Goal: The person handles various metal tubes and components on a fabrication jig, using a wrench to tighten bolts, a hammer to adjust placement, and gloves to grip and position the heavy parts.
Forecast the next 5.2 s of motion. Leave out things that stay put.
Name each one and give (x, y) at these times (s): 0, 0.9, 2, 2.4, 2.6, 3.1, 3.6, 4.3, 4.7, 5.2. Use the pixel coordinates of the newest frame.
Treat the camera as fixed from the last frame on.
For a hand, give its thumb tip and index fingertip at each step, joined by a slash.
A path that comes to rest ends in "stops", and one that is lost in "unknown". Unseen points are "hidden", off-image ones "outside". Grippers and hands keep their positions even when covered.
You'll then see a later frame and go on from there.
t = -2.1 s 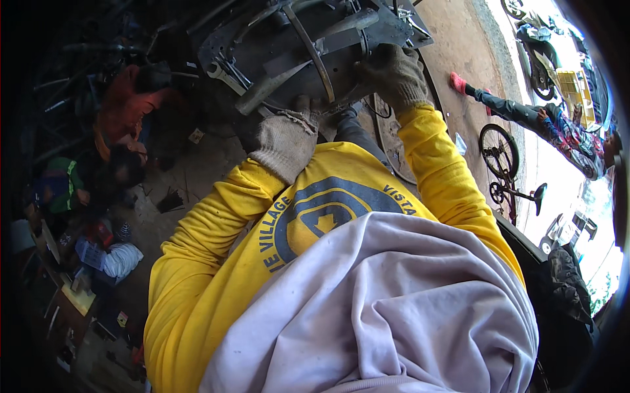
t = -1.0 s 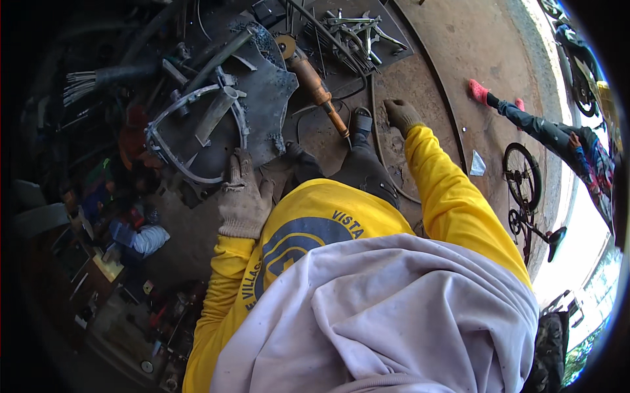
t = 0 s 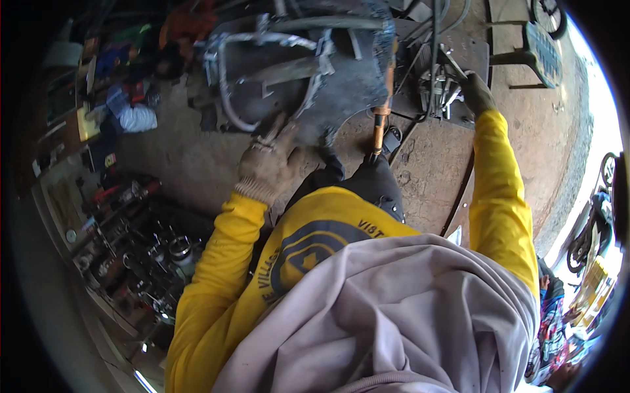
silver locking pliers: (454, 68) (291, 165) (289, 160) (286, 163) (296, 160) (300, 162) (320, 176) (313, 170) (327, 172) (315, 169)
left hand: (295, 149)/(292, 121) (315, 159)/(331, 175) (315, 150)/(325, 158) (305, 156)/(321, 168) (318, 155)/(330, 174) (324, 153)/(332, 171) (321, 151)/(341, 166) (325, 139)/(348, 155) (338, 174)/(345, 154) (319, 144)/(337, 171)
right hand: (460, 77)/(462, 78) (312, 211)/(310, 193) (294, 182)/(307, 177) (290, 192)/(306, 182) (297, 193)/(307, 198) (301, 206)/(305, 197) (335, 219)/(339, 199) (328, 208)/(326, 187) (340, 213)/(346, 197) (338, 183)/(336, 162)

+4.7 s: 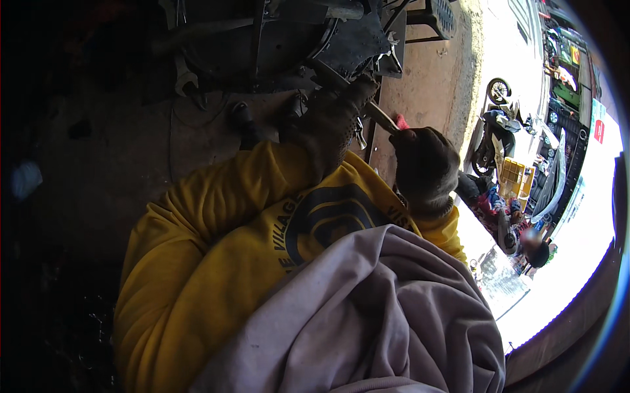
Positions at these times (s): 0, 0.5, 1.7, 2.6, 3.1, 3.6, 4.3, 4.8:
silver locking pliers: (366, 106) (358, 103) (350, 104) (357, 112) (347, 112) (337, 108) (364, 101) (358, 98)
left hand: (351, 115)/(358, 93) (355, 79)/(367, 107) (355, 87)/(356, 100) (302, 96)/(317, 110) (327, 116)/(343, 69) (301, 75)/(329, 85) (351, 70)/(368, 101) (358, 95)/(351, 97)
right hand: (392, 142)/(396, 126) (391, 112)/(356, 100) (362, 149)/(347, 146) (426, 97)/(395, 99) (372, 133)/(364, 135) (357, 121)/(339, 134) (369, 154)/(363, 140) (393, 123)/(394, 115)

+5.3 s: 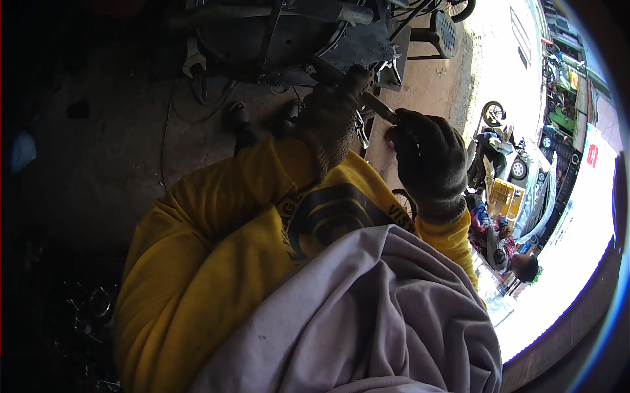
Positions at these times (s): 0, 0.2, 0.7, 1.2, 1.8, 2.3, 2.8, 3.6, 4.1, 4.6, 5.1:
silver locking pliers: (366, 100) (367, 100) (364, 100) (365, 85) (363, 84) (364, 86) (362, 85) (367, 95) (368, 97) (363, 102) (358, 98)
left hand: (362, 75)/(365, 95) (365, 95)/(364, 89) (356, 70)/(368, 93) (356, 58)/(367, 76) (359, 56)/(381, 84) (360, 79)/(371, 84) (369, 84)/(371, 94) (358, 69)/(369, 90) (361, 69)/(371, 89) (357, 82)/(365, 96) (355, 102)/(356, 95)
right hand: (390, 133)/(401, 119) (388, 134)/(394, 109) (387, 107)/(358, 102) (396, 71)/(361, 84) (386, 73)/(348, 97) (377, 97)/(354, 108) (364, 96)/(350, 111) (402, 123)/(397, 111) (394, 120)/(399, 97) (368, 117)/(350, 104) (376, 115)/(360, 117)

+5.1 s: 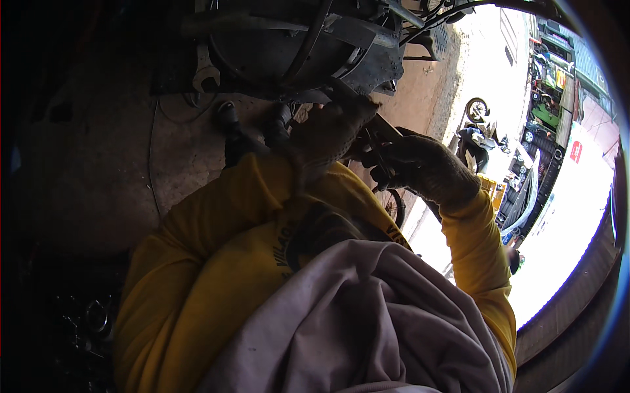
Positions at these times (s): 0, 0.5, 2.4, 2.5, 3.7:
silver locking pliers: (374, 123) (361, 116) (325, 111) (326, 110) (323, 104)
left hand: (371, 127)/(368, 115) (296, 116)/(298, 96) (328, 56)/(303, 47) (324, 55)/(300, 46) (332, 82)/(317, 54)
right hand: (395, 146)/(374, 141) (391, 139)/(369, 143) (373, 147)/(353, 147) (374, 148)/(355, 149) (369, 158)/(345, 146)

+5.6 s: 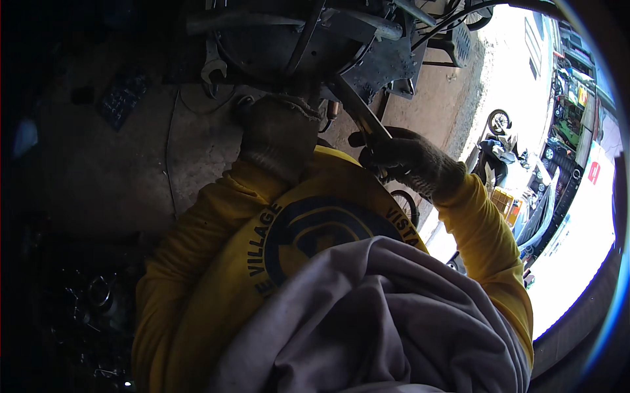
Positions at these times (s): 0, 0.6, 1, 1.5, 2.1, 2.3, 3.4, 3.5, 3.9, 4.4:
silver locking pliers: (364, 118) (364, 113) (359, 106) (374, 116) stops
silver locking pliers: (403, 68) (403, 68) (403, 68) (403, 68) (403, 68) (403, 68) (403, 68) (404, 67) (419, 90) (477, 134)
left hand: (310, 116)/(306, 112) (310, 110)/(314, 82) (300, 113)/(306, 91) (242, 99)/(244, 68) (241, 115)/(252, 66) (242, 112)/(251, 63) (213, 248)/(203, 237) (218, 247)/(209, 237) (213, 206)/(204, 195) (181, 110)/(174, 114)
right hand: (375, 159)/(356, 143) (375, 151)/(363, 150) (389, 120)/(368, 122) (378, 163)/(372, 161) (342, 177)/(336, 177) (339, 160)/(334, 159) (378, 68)/(381, 75) (381, 68)/(383, 74) (415, 82)/(412, 88) (469, 174)/(452, 155)

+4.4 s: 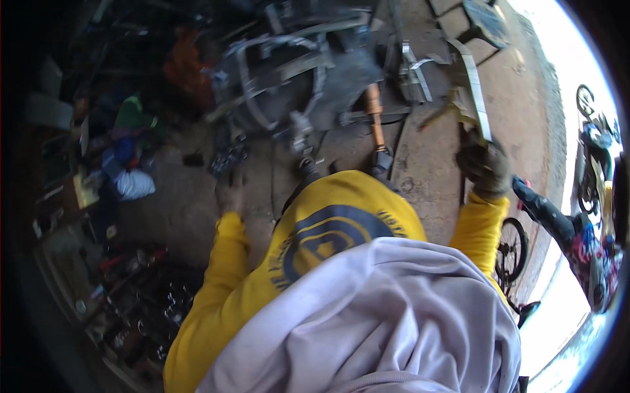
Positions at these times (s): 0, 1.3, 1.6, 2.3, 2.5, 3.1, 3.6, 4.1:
silver locking pliers: (469, 93) (182, 152) (213, 117) (219, 116) stops
large open-end wrench: (222, 121) (222, 121) (224, 110) (229, 106) (231, 108) (237, 106) (239, 107) (242, 109)
left hand: (239, 167)/(240, 170) (193, 121)/(196, 112) (224, 121)/(228, 93) (230, 121)/(239, 97) (229, 126)/(238, 104) (227, 129)/(240, 97) stops
right hand: (491, 150)/(466, 138) (247, 148)/(256, 137) (256, 133)/(260, 128) (256, 131)/(260, 126) (256, 132)/(259, 126) (253, 130)/(261, 125) (252, 129)/(263, 129) (252, 141)/(260, 133)

